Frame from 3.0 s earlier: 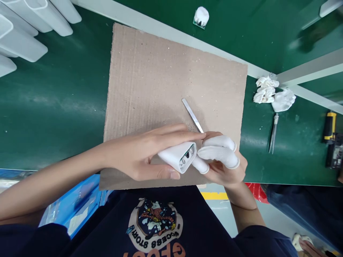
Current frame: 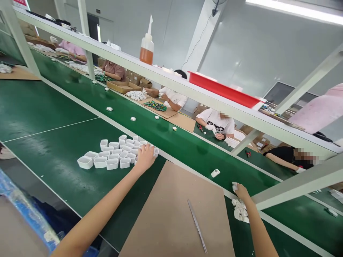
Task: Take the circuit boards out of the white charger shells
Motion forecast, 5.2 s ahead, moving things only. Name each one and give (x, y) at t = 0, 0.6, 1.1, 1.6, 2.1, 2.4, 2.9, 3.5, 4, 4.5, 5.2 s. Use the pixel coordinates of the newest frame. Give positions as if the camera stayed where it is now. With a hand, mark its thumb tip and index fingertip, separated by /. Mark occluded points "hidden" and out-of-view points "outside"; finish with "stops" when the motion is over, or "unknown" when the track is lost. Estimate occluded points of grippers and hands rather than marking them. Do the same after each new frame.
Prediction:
white charger shell: (155, 151) (180, 178) (188, 199) (185, 205) (194, 212) (196, 214) (197, 213) (198, 210) (200, 205) (199, 198) (190, 203)
green circuit board with white padding: (192, 192) (181, 228) (185, 220) (202, 213) (205, 224) (194, 244) (188, 249) (187, 241) (187, 233) (192, 232) (191, 227)
left hand: (157, 154)/(155, 148) (180, 182)/(182, 172) (188, 206)/(193, 191) (195, 222)/(186, 211) (189, 227)/(196, 208) (194, 235)/(197, 215) (194, 236)/(199, 218) (193, 236)/(197, 218) (194, 231)/(198, 214) (193, 232)/(203, 213) (189, 245)/(202, 223)

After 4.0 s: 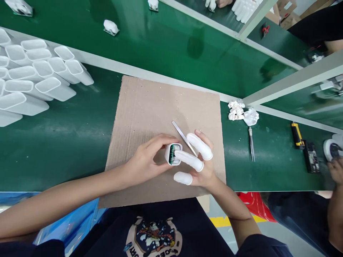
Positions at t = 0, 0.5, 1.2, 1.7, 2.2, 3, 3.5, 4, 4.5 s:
white charger shell: (173, 154) (163, 152) hidden (145, 119) hidden hidden hidden hidden hidden
white charger shell: (79, 72) (79, 72) (79, 72) (79, 72) (79, 72) (163, 125) (163, 125) (160, 130) (167, 158)
green circuit board with white padding: (111, 27) (111, 27) (111, 27) (111, 27) (111, 27) (136, 103) (146, 104) stops
green circuit board with white padding: (19, 6) (19, 6) (19, 6) (19, 6) (19, 6) (19, 6) (76, 16) hidden (172, 169)
left hand: (177, 161)/(181, 144) (175, 165)/(188, 142) (171, 175)/(187, 150) (141, 110)/(138, 92) (74, 77)/(87, 79) (165, 137)/(159, 123) (158, 134)/(160, 122) (156, 141)/(161, 120) (165, 163)/(180, 136)
right hand: (167, 177)/(174, 159) (178, 167)/(178, 161) (181, 163)/(173, 165) (190, 112)/(192, 98) (194, 65)/(198, 57) (150, 110)/(136, 100) (126, 51)/(125, 46) (182, 117)/(189, 96) (180, 179)/(187, 161)

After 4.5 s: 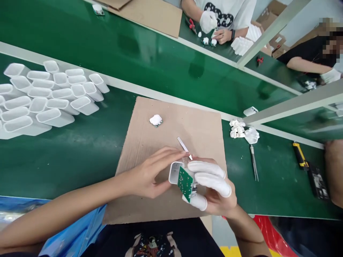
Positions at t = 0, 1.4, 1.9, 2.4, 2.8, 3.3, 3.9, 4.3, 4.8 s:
white charger shell: (175, 173) (177, 163) (178, 163) (176, 169) (177, 172) (178, 165) (177, 163) (175, 162) (180, 164)
green circuit board with white padding: (186, 183) (185, 164) (183, 163) (181, 172) (182, 177) (179, 164) (186, 162) (183, 158) (203, 159)
left hand: (172, 177)/(189, 154) (177, 168)/(186, 153) (177, 164)/(186, 153) (177, 172)/(186, 156) (179, 174)/(190, 159) (177, 167)/(186, 158) (183, 175)/(190, 149) (183, 176)/(188, 149) (180, 174)/(186, 154)
right hand: (188, 194)/(197, 178) (178, 192)/(189, 140) (175, 184)/(178, 144) (176, 195)/(182, 162) (174, 201)/(183, 170) (174, 188)/(178, 145) (188, 177)/(180, 146) (181, 179)/(187, 147) (203, 181)/(206, 148)

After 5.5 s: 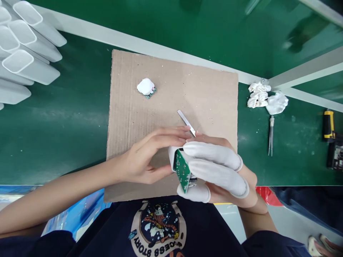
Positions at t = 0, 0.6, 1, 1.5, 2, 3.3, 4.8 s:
white charger shell: (174, 157) (177, 152) (179, 152) (177, 150) (179, 149) (169, 145) (169, 160)
green circuit board with white padding: (183, 171) (183, 161) (182, 157) (181, 155) (182, 146) (168, 146) (180, 160)
left hand: (177, 167)/(189, 144) (181, 163)/(192, 137) (182, 165)/(191, 136) (181, 162)/(187, 141) (184, 158)/(188, 139) (172, 156)/(176, 125) (171, 182)/(185, 152)
right hand: (185, 183)/(185, 165) (179, 178)/(183, 155) (177, 186)/(188, 139) (174, 182)/(174, 126) (172, 156)/(174, 127) (197, 145)/(201, 139) (187, 168)/(183, 170)

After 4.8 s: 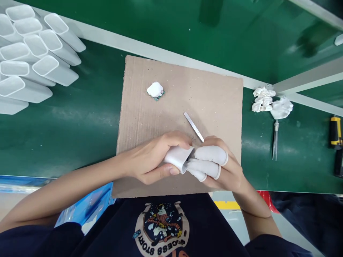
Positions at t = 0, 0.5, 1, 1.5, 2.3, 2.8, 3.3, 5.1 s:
white charger shell: (178, 158) (179, 153) (182, 164) (185, 154) (182, 167) (170, 157) (162, 162) hidden
green circuit board with white padding: (189, 158) (186, 162) (182, 165) (188, 153) (187, 169) (171, 157) (168, 163) hidden
left hand: (180, 179)/(194, 151) (179, 167)/(184, 155) (175, 171)/(186, 173) (180, 167)/(190, 147) (176, 177)/(185, 169) (167, 168)/(170, 144) (155, 139)/(176, 141) unknown
right hand: (194, 166)/(190, 169) (189, 168)/(187, 169) (200, 184)/(197, 182) (198, 177)/(183, 174) (193, 181)/(188, 184) (210, 122)/(222, 139) (215, 118)/(213, 121) (176, 176)/(176, 183)

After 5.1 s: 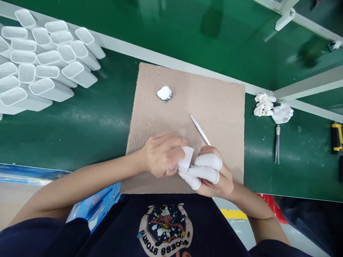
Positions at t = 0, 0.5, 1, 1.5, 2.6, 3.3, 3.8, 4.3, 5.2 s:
white charger shell: hidden (190, 147) (171, 134) (171, 117) (178, 126) (181, 129) (181, 130) (180, 126) (182, 131)
right hand: (185, 170)/(186, 174) (199, 152)/(207, 157) (212, 129)/(214, 140) (215, 120)/(211, 133) (175, 186)/(189, 152) (182, 192)/(186, 147) (182, 173)/(183, 161) (230, 164)/(229, 114) (219, 122)/(216, 117)

